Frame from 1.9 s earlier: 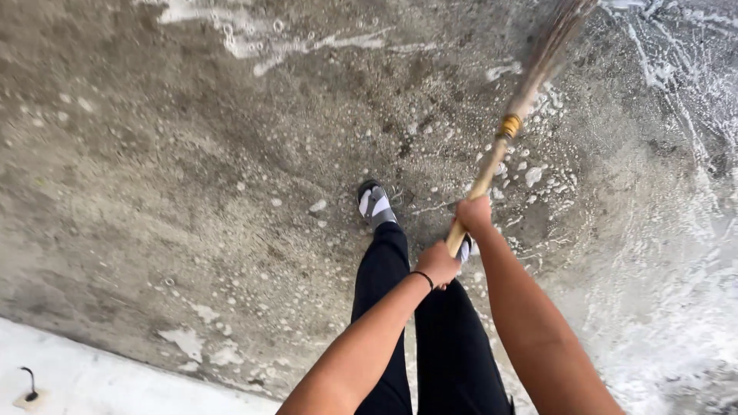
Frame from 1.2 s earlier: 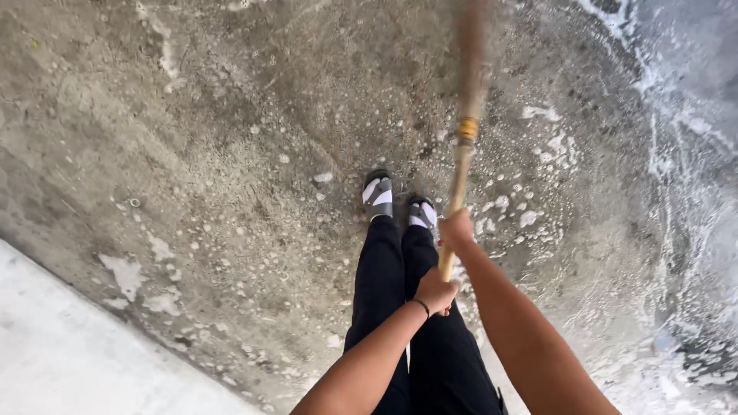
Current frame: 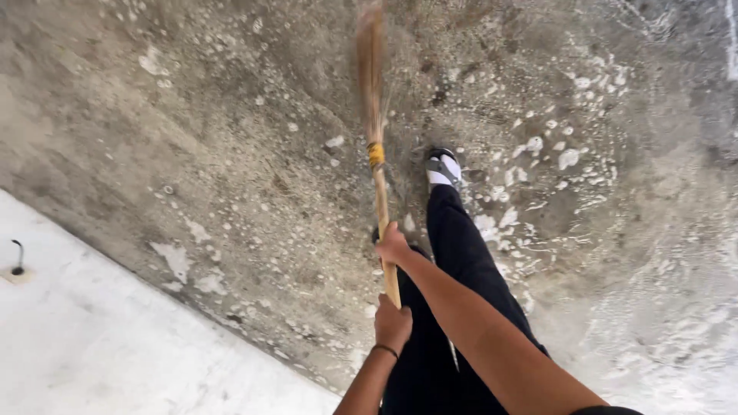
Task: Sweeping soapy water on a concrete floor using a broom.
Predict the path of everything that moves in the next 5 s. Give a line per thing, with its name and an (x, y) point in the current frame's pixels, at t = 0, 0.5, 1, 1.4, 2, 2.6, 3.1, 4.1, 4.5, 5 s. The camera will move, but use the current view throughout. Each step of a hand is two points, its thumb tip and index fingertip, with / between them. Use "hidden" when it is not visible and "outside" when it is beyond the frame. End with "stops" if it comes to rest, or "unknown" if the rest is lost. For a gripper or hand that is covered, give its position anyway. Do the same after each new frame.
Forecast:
stick broom with wooden handle and yellow binding: (377, 163) (479, 189) (352, 215) (501, 242) (552, 262) (631, 354) (622, 284) (549, 373) (525, 316) (417, 386)
left hand: (403, 303)/(385, 292) (414, 296)/(409, 286) (371, 348)/(358, 333) (418, 347)/(411, 329) (459, 374)/(463, 361) outside/(548, 412) (541, 401)/(529, 396) (501, 365)/(484, 345) (475, 319)/(463, 305) (388, 373)/(387, 359)
right hand: (377, 244)/(395, 224) (436, 237)/(442, 236) (351, 289)/(369, 265) (443, 280)/(454, 281) (500, 312)/(510, 299) (574, 350)/(572, 347) (534, 335)/(540, 311) (478, 390)/(463, 374) (441, 367)/(425, 358) (385, 388)/(374, 374)

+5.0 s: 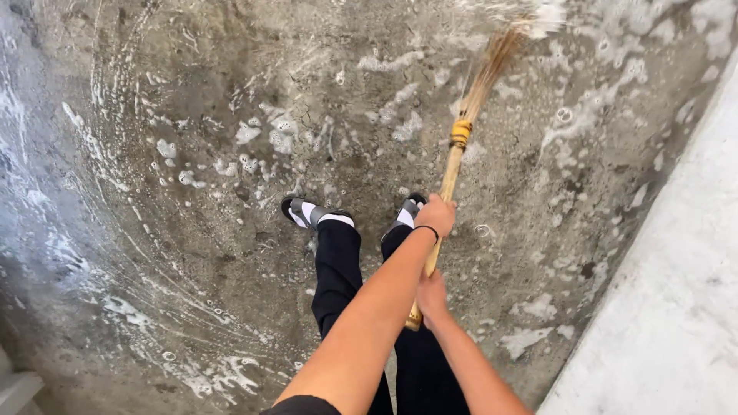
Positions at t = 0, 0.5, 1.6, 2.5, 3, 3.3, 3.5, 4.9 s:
stick broom with wooden handle and yellow binding: (458, 142) (334, 199) (385, 152) (543, 134) (652, 163) (635, 131) (669, 181) outside
left hand: (452, 201)/(439, 207) (371, 250)/(360, 243) (403, 232)/(389, 215) (504, 193)/(482, 188) (592, 210)/(561, 217) (581, 182)/(554, 183) (604, 218)/(578, 218) outside
right hand: (417, 260)/(415, 270) (383, 314)/(392, 303) (372, 286)/(379, 286) (530, 246)/(516, 250) (583, 258)/(577, 257) (588, 222)/(556, 224) (606, 238)/(586, 241) outside/(464, 3)

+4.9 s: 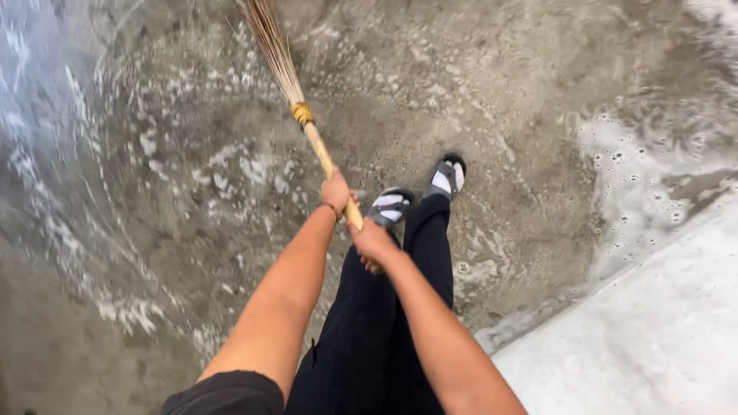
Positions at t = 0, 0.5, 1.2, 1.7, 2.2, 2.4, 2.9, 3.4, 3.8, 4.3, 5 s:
stick broom with wooden handle and yellow binding: (307, 122) (448, 35) outside (177, 26) outside outside outside outside outside outside hidden
left hand: (347, 170)/(354, 187) (466, 112)/(459, 129) (406, 38)/(399, 46) (256, 57)/(272, 64) outside outside outside outside outside outside unknown
right hand: (348, 226)/(357, 237) (443, 179)/(443, 194) (391, 88)/(406, 109) (253, 81)/(285, 97) outside outside outside outside outside outside unknown

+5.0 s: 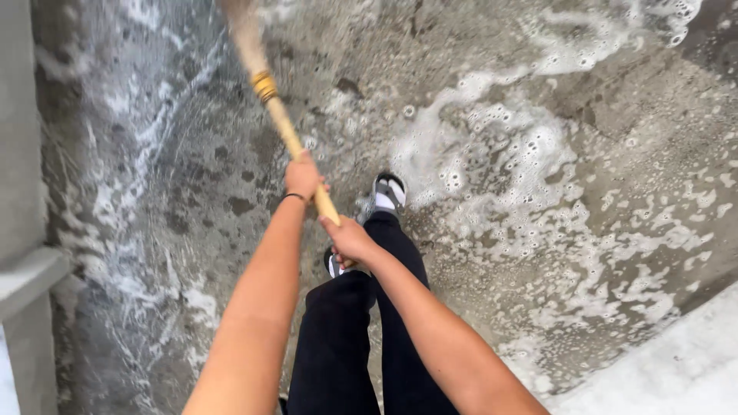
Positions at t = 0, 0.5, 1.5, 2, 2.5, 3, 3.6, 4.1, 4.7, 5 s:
stick broom with wooden handle and yellow binding: (269, 95) outside outside outside outside hidden outside hidden hidden hidden
left hand: (313, 153)/(317, 164) (493, 77)/(471, 96) outside outside outside outside outside unknown
right hand: (324, 219)/(329, 228) (442, 135)/(433, 142) outside outside outside unknown

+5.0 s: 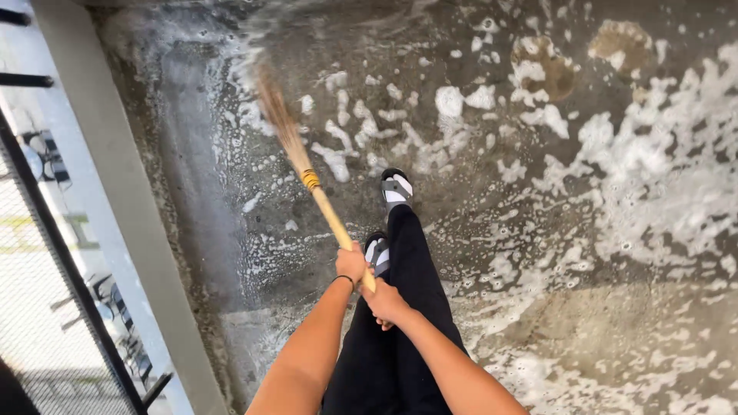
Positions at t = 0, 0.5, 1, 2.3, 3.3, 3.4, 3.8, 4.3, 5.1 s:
stick broom with wooden handle and yellow binding: (314, 187) (475, 200) (396, 238) (548, 334) (525, 371) (514, 381) outside outside outside
left hand: (363, 239)/(357, 252) (462, 269)/(446, 271) (425, 291)/(406, 295) (488, 364)/(483, 359) (471, 382)/(460, 374) (465, 395)/(454, 391) outside outside outside
right hand: (362, 286)/(370, 292) (435, 309)/(431, 318) (415, 334)/(414, 337) outside outside outside outside outside outside

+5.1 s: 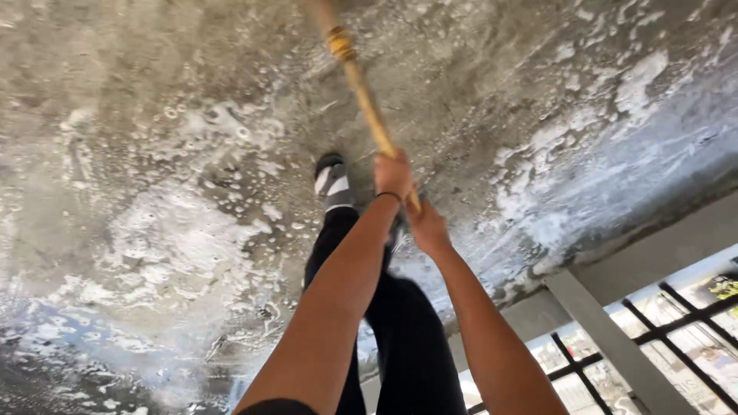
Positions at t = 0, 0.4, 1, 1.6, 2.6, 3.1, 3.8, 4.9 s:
stick broom with wooden handle and yellow binding: (344, 53) outside outside outside outside outside hidden hidden
left hand: (399, 154)/(394, 166) (588, 59)/(557, 74) (334, 15)/(359, 37) outside outside outside unknown
right hand: (412, 217)/(408, 211) (549, 131)/(538, 149) (431, 69)/(444, 87) outside outside outside unknown

